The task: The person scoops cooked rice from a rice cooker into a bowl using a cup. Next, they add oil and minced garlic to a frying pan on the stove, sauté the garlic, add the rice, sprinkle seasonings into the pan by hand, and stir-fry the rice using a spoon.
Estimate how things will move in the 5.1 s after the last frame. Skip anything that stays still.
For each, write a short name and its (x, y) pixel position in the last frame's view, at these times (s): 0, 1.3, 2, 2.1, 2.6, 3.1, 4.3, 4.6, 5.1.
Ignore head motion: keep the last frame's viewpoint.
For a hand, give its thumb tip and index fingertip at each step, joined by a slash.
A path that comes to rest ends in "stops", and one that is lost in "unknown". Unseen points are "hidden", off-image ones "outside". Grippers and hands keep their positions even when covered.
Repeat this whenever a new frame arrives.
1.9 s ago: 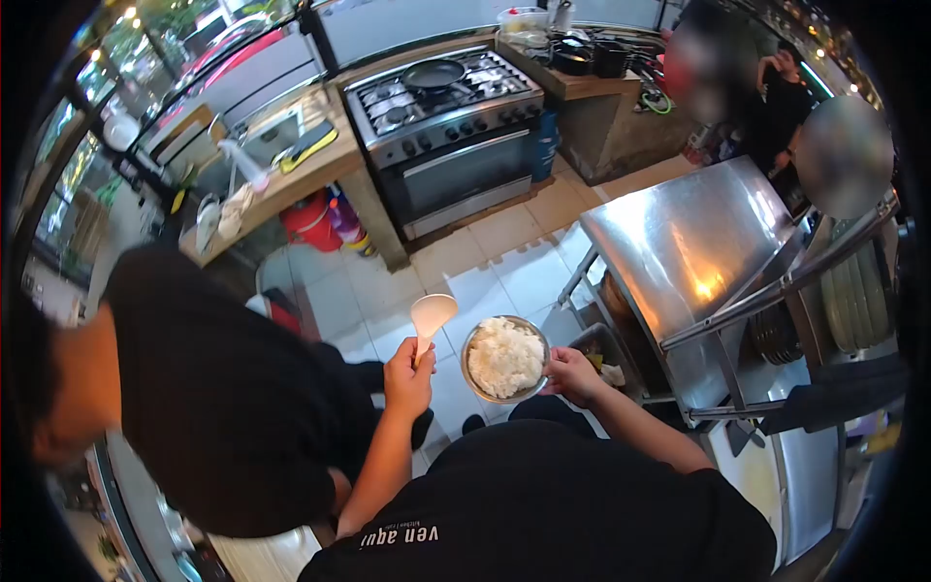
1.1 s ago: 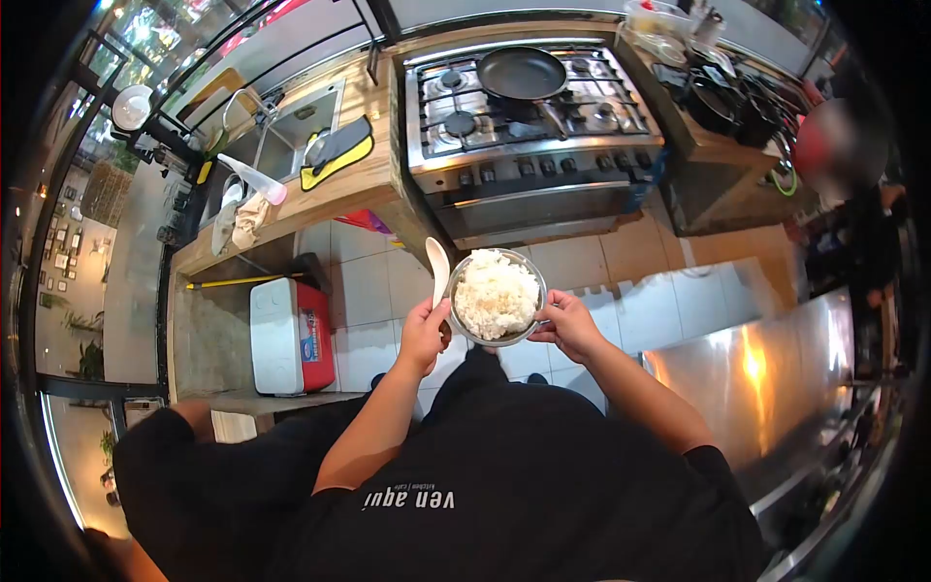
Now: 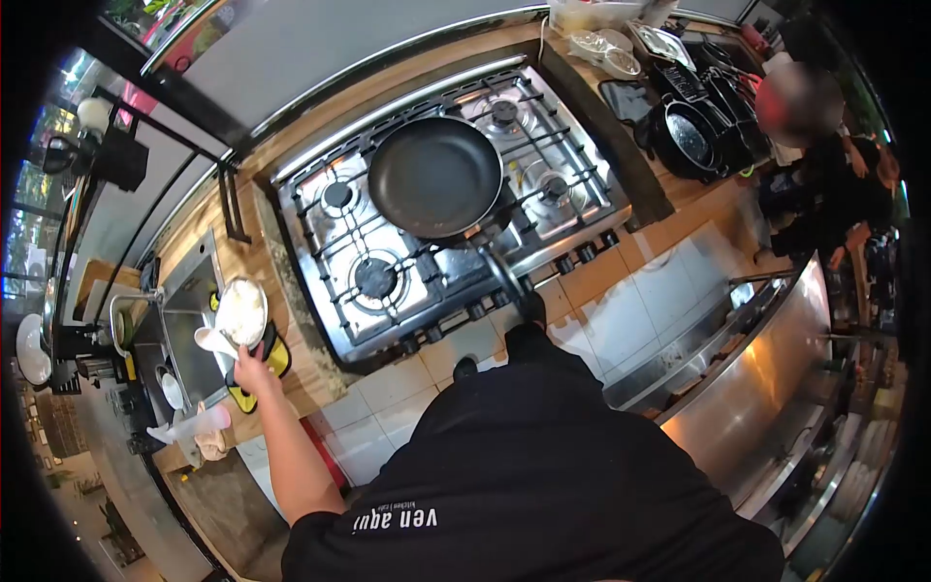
white plastic rice spoon: (215, 342) (474, 166) (611, 127) (624, 122) (618, 122) (636, 111) (621, 134) (613, 124) (638, 47)
small rectangular steel lid: hidden (651, 39) (651, 39) (651, 39) (661, 14) (650, 38) stops
large square steel lid: hidden (671, 46) (671, 46) (671, 46) (671, 46) (671, 46) (683, 45) (693, 37) (669, 34)
square steel oil container: hidden (671, 51) (671, 51) (671, 51) (671, 51) (671, 51) (684, 50) (693, 42) (670, 38)
left hand: (241, 346)/(245, 345) (479, 211)/(468, 187) (611, 154)/(602, 144) (623, 147)/(614, 137) (621, 140)/(613, 133) (635, 126)/(628, 119) (623, 153)/(615, 146) (632, 144)/(623, 141) (672, 74)/(666, 79)
right hand: (624, 394)/(620, 395) (624, 246)/(616, 241) (718, 64)/(713, 61) (694, 41)/(691, 40) (665, 24)/(672, 33) (656, 34)/(658, 37) (696, 45)/(695, 46) (705, 35)/(704, 37) (690, 39)/(686, 42)

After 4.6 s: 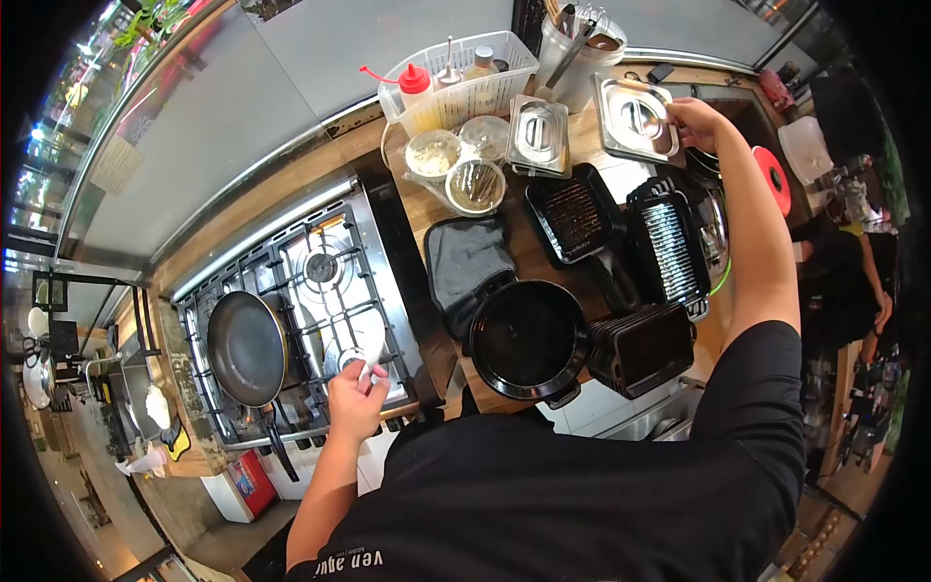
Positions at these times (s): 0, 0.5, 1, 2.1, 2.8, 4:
white plastic rice spoon: (372, 346) (402, 238) (347, 209) (401, 212) (395, 261) (375, 502)
large square steel lid: (637, 119) (520, 164) (413, 245) (440, 241) (557, 304) (415, 326)
square steel oil container: (636, 128) (519, 171) (416, 249) (451, 242) (460, 237) (460, 237)
left hand: (386, 380)/(381, 371) (453, 290)/(459, 285) (378, 258)/(379, 254) (421, 244)/(425, 247) (371, 286)/(374, 278) (397, 513)/(393, 512)
right hand: (664, 113)/(664, 116) (573, 164)/(571, 165) (439, 267)/(440, 265) (461, 252)/(455, 239) (558, 295)/(558, 270) (439, 337)/(428, 320)

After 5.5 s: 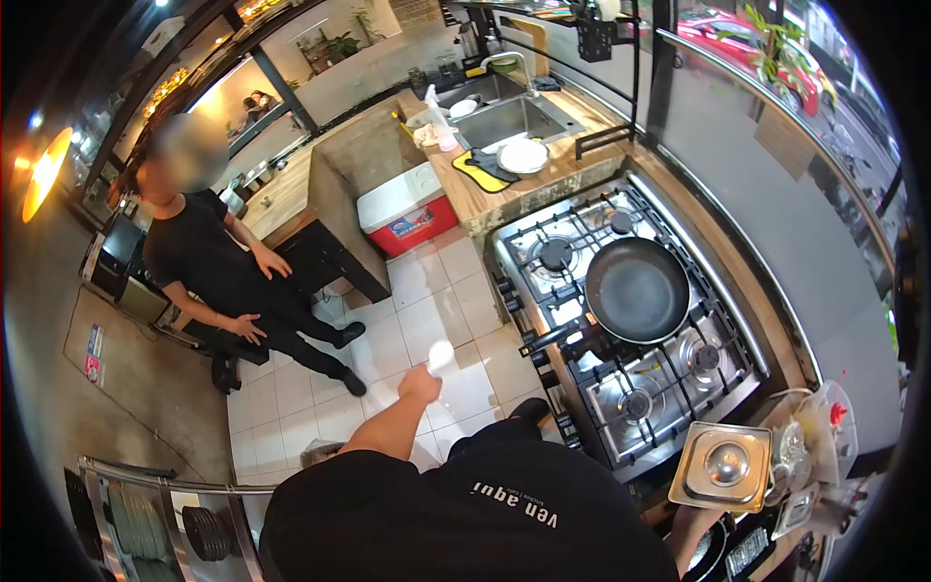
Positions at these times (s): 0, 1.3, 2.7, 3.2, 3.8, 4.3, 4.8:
white plastic rice spoon: (438, 356) (740, 484) (656, 308) (654, 263) (620, 272) (660, 245) (681, 237)
large square steel lid: (723, 466) outside (657, 551) (631, 536) (629, 536) (634, 551) (646, 556)
left hand: (438, 379)/(426, 372) (736, 467)/(740, 458) (637, 294)/(639, 284) (633, 246)/(634, 241) (600, 249)/(603, 243) (634, 225)/(635, 220) (650, 214)/(652, 210)
right hand: (717, 480)/(721, 467) outside (644, 554)/(657, 555) (616, 534)/(633, 538) (612, 530)/(632, 538) (621, 550)/(637, 554) (629, 552)/(647, 556)

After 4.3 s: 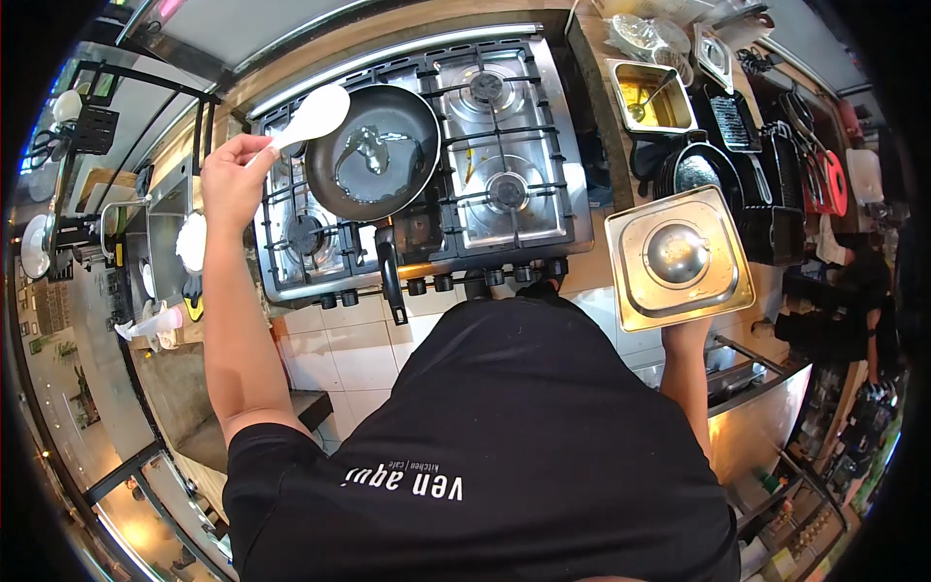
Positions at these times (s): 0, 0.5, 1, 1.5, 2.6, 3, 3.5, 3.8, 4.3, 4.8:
white plastic rice spoon: (313, 118) (309, 89) (569, 44) (653, 82) (300, 126) (296, 150) (358, 107) (653, 4) (725, 51) (748, 56)
small rectangular steel lid: (713, 55) (713, 55) (713, 55) (713, 55) (713, 55) (712, 51) (738, 45) (784, 77) (787, 106) (758, 99)
large square steel lid: (679, 258) (691, 244) (737, 255) (766, 136) (645, 93) stops
left hand: (274, 150)/(271, 145) (261, 129)/(261, 122) (521, 50)/(511, 45) (619, 105)/(623, 93) (312, 180)/(296, 175) (317, 203)/(302, 197) (362, 148)/(347, 146) (638, 18)/(623, 15) (714, 64)/(695, 58) (721, 37)/(725, 38)
right hand: (676, 281)/(686, 259) (681, 268)/(693, 248) (728, 266)/(737, 247) (786, 151)/(786, 137) (666, 75)/(658, 64) (720, 59)/(724, 61) (740, 44)/(737, 54) (790, 74)/(779, 68) (793, 103)/(782, 95) (764, 90)/(745, 84)

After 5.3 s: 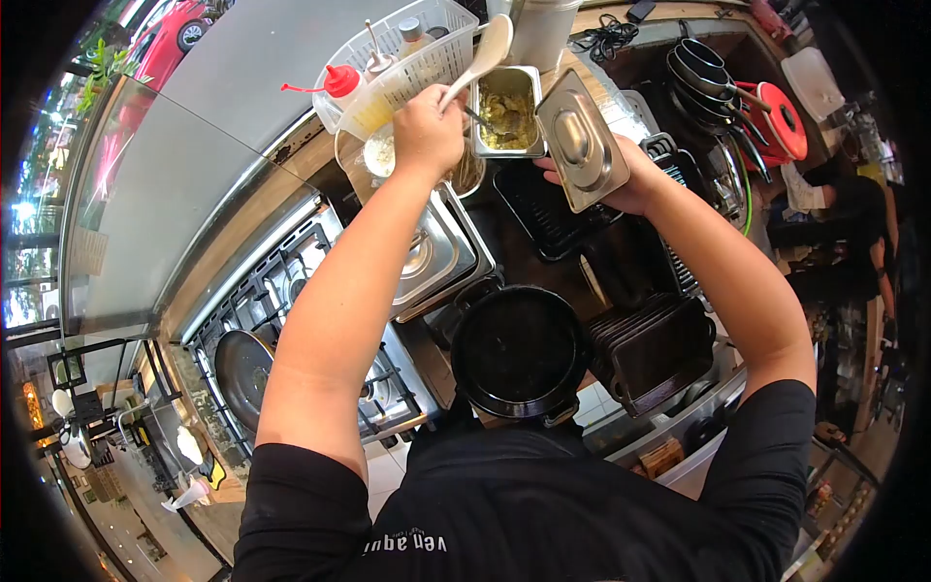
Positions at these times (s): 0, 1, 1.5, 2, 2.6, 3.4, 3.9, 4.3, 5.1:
white plastic rice spoon: (484, 55) (302, 102) (156, 400) (207, 408) (193, 403) (531, 59) (522, 83) (553, 83) (252, 131)
small rectangular steel lid: (580, 140) (696, 219) (570, 490) (421, 533) (502, 575) (588, 129) (594, 121) (585, 122) (578, 134)
small metal spoon: (479, 119) (410, 131) (200, 416) (220, 436) (226, 421) (499, 107) (498, 125) (503, 129) (363, 162)
left hand: (465, 95)/(461, 104) (338, 142)/(356, 144) (189, 419)/(192, 412) (215, 436)/(210, 430) (209, 423)/(212, 416) (480, 96)/(494, 84) (464, 121)/(487, 112) (483, 109)/(494, 104) (295, 175)/(314, 171)
right hand: (579, 125)/(552, 131) (705, 197)/(663, 171) (631, 441)/(563, 389) (448, 507)/(423, 467) (563, 551)/(529, 494) (590, 120)/(561, 127) (596, 109)/(569, 117) (587, 109)/(557, 113) (587, 114)/(567, 115)

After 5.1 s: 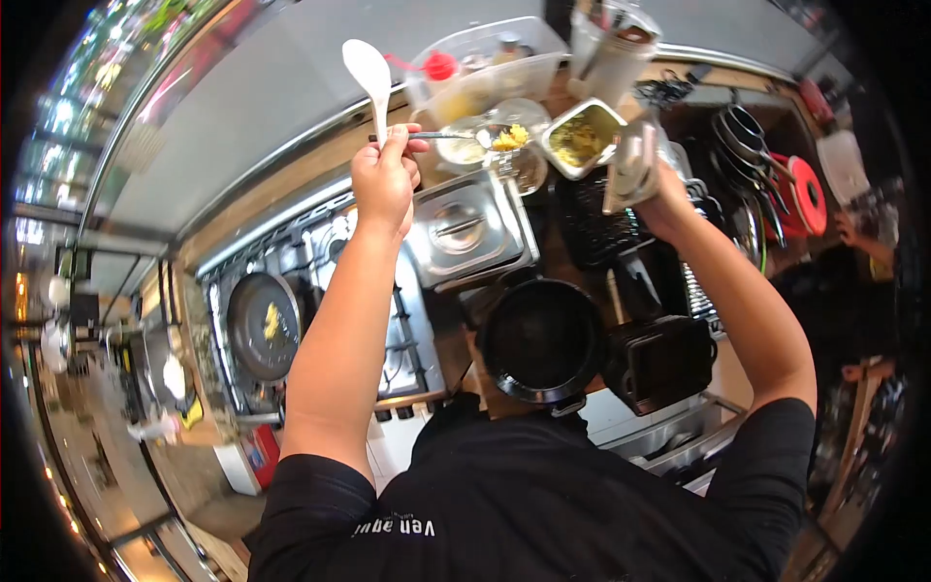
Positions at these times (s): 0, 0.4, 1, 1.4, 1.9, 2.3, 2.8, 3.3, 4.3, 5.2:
white plastic rice spoon: (371, 79) (191, 326) (213, 341) (176, 320) (541, 84) (376, 219) (255, 374) (250, 320) (244, 372) (231, 338)
small rectangular steel lid: (631, 164) (642, 173) (615, 192) (692, 204) (626, 141) (582, 139) (560, 129) (423, 207) stops
small metal spoon: (463, 135) (227, 325) (228, 350) (230, 312) (560, 148) hidden hidden hidden hidden hidden
left hand: (398, 128)/(413, 131) (214, 344)/(220, 336) (225, 369)/(223, 362) (209, 334)/(215, 326) (535, 131)/(531, 131) (375, 271)/(372, 260) (251, 392)/(250, 392) (241, 342)/(243, 341) (231, 375)/(232, 371) (218, 345)/(222, 343)
right hand: (641, 150)/(624, 148) (656, 161)/(635, 151) (642, 176)/(618, 165) (703, 193)/(691, 175) (645, 147)/(638, 136) (602, 134)/(590, 129) (586, 121)/(574, 110) (417, 426)/(408, 416) (363, 445)/(367, 445) (271, 427)/(276, 432)

